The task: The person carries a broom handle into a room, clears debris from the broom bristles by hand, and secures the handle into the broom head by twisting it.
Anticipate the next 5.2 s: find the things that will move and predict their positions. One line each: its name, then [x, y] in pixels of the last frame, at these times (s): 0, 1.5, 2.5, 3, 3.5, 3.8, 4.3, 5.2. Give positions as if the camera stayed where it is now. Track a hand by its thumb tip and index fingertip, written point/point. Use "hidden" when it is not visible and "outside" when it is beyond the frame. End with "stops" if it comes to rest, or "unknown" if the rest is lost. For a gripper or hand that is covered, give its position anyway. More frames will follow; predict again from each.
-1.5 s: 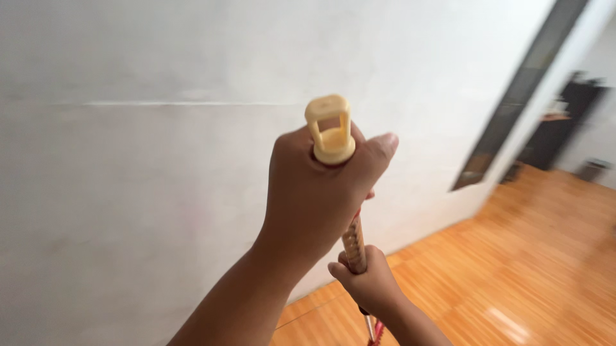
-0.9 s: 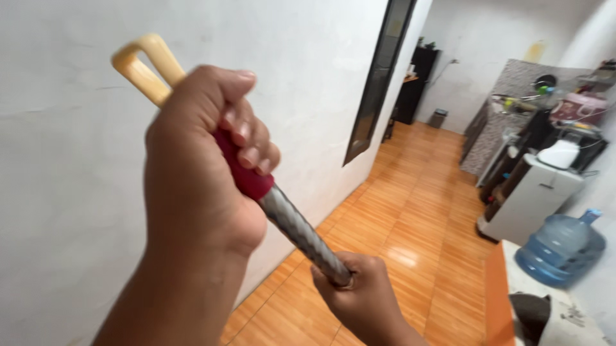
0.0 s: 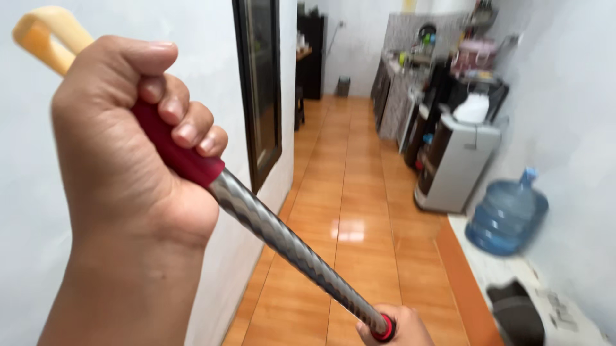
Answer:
mop with steel handle and red head: [265, 226] [350, 66] [329, 34] [310, 40] [279, 41] [254, 37] [220, 37] [178, 30]
left hand: [156, 46]/[133, 96] [365, 46]/[361, 54] [338, 26]/[335, 30] [323, 32]/[321, 36] [295, 33]/[295, 36] [272, 28]/[272, 32] [241, 25]/[242, 28] [178, 13]/[179, 17]
right hand: [359, 325]/[369, 324] [373, 136]/[377, 134] [342, 72]/[346, 71] [331, 66]/[335, 66] [298, 67]/[298, 66] [273, 67]/[274, 67] [241, 72]/[243, 72] [184, 49]/[186, 49]

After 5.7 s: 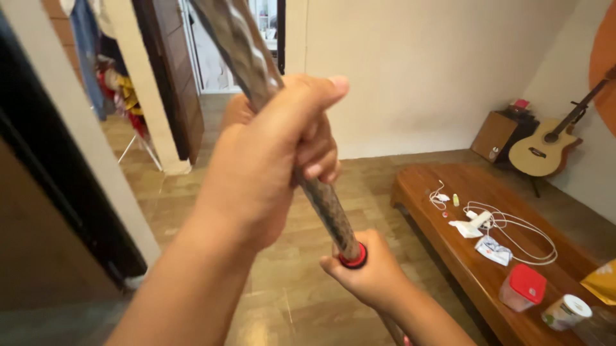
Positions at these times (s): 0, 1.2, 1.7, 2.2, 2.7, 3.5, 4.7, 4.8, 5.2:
mop with steel handle and red head: [322, 197] [250, 30] [226, 9] outside outside outside outside outside outside
left hand: [335, 82]/[294, 134] outside outside outside outside outside outside outside outside
right hand: [322, 263]/[344, 268] [250, 65]/[258, 65] [219, 16]/[226, 20] [221, 4]/[224, 8] outside/[228, 2] outside outside outside [304, 1]/[304, 2]

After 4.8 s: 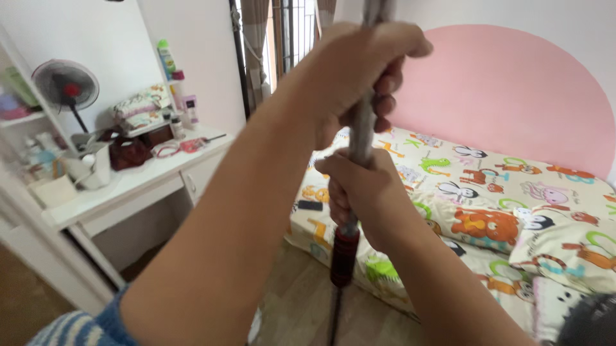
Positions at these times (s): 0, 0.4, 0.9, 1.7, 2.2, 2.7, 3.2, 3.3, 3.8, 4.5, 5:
mop with steel handle and red head: [359, 154] [379, 103] [413, 115] [376, 108] [373, 221] [410, 177] [381, 198] [387, 202] [378, 231] [347, 242] [298, 197]
left hand: [427, 42]/[390, 77] [414, 47]/[393, 61] [450, 52]/[430, 66] [380, 27]/[398, 39] [383, 164]/[377, 167] [378, 146]/[373, 138] [376, 175]/[371, 174] [374, 183]/[372, 182] [367, 194]/[370, 194] [312, 201]/[316, 203] [289, 141]/[288, 144]
right hand: [322, 162]/[337, 184] [355, 120]/[365, 131] [390, 151]/[393, 159] [376, 153]/[370, 157] [353, 261]/[347, 270] [397, 203]/[400, 211] [389, 227]/[386, 232] [402, 228]/[400, 233] [399, 256]/[397, 262] [376, 270]/[381, 281] [318, 226]/[313, 233]

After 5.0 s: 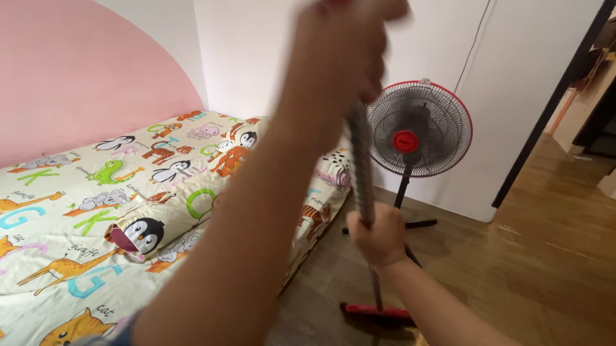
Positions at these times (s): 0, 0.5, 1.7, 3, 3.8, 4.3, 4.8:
mop with steel handle and red head: [364, 187] [344, 222] [348, 204] [380, 214] [310, 220] [296, 240] [252, 214]
left hand: [381, 26]/[389, 34] [393, 91]/[376, 128] [401, 94]/[380, 131] outside/[364, 20] outside/[209, 34] [298, 46]/[281, 121] outside/[142, 19]
right hand: [358, 215]/[364, 230] [334, 252]/[344, 265] [333, 235]/[340, 247] [360, 230]/[369, 248] [313, 250]/[332, 260] [289, 276]/[300, 287] [223, 226]/[270, 252]

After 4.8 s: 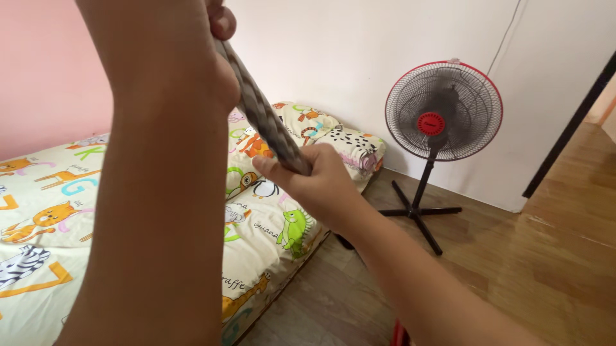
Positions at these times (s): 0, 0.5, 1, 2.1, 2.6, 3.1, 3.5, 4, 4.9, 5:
mop with steel handle and red head: [289, 154] [294, 205] [278, 163] [306, 192] [328, 173] [298, 167] [308, 183] [278, 172] [298, 186] [278, 166]
left hand: outside [306, 145]/[280, 174] [289, 60]/[268, 95] [332, 121]/[323, 150] [344, 85]/[329, 119] [327, 81]/[300, 113] [322, 95]/[315, 123] [304, 76]/[278, 115] outside/[253, 33] outside/[242, 37]
right hand: [262, 170]/[301, 195] [276, 224]/[288, 233] [248, 167]/[258, 184] [276, 194]/[277, 176] [300, 173]/[316, 196] [273, 172]/[273, 171] [278, 188]/[280, 193] [246, 170]/[248, 177] [262, 150]/[286, 163] [252, 189]/[270, 193]

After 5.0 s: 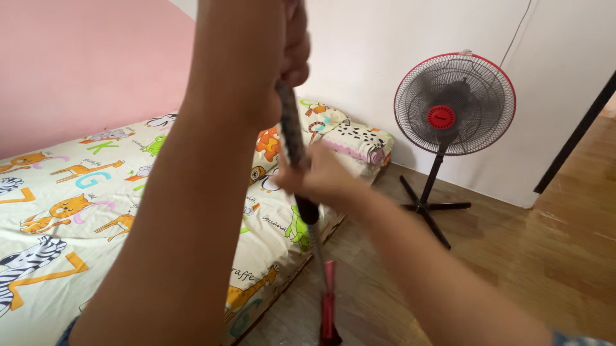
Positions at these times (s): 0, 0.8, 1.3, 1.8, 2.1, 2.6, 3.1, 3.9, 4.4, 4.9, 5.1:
mop with steel handle and red head: [295, 154] [309, 158] [298, 190] [289, 158] [280, 183] [315, 194] [274, 202] [278, 183] [314, 214] [282, 201] [291, 211]
left hand: outside/[265, 23] outside/[223, 35] [302, 73]/[280, 103] outside/[188, 10] [290, 61]/[272, 92] [305, 113]/[294, 141] [259, 78]/[238, 117] [242, 32]/[236, 66] [312, 139]/[296, 168] [268, 66]/[240, 108] [292, 106]/[267, 144]
right hand: [268, 178]/[286, 182] [298, 174]/[319, 187] [291, 221]/[308, 232] [278, 183]/[301, 195] [269, 215]/[286, 227] [333, 237]/[349, 245] [272, 242]/[282, 248] [275, 222]/[297, 229] [327, 257]/[347, 263] [279, 248]/[300, 259] [293, 263]/[308, 270]

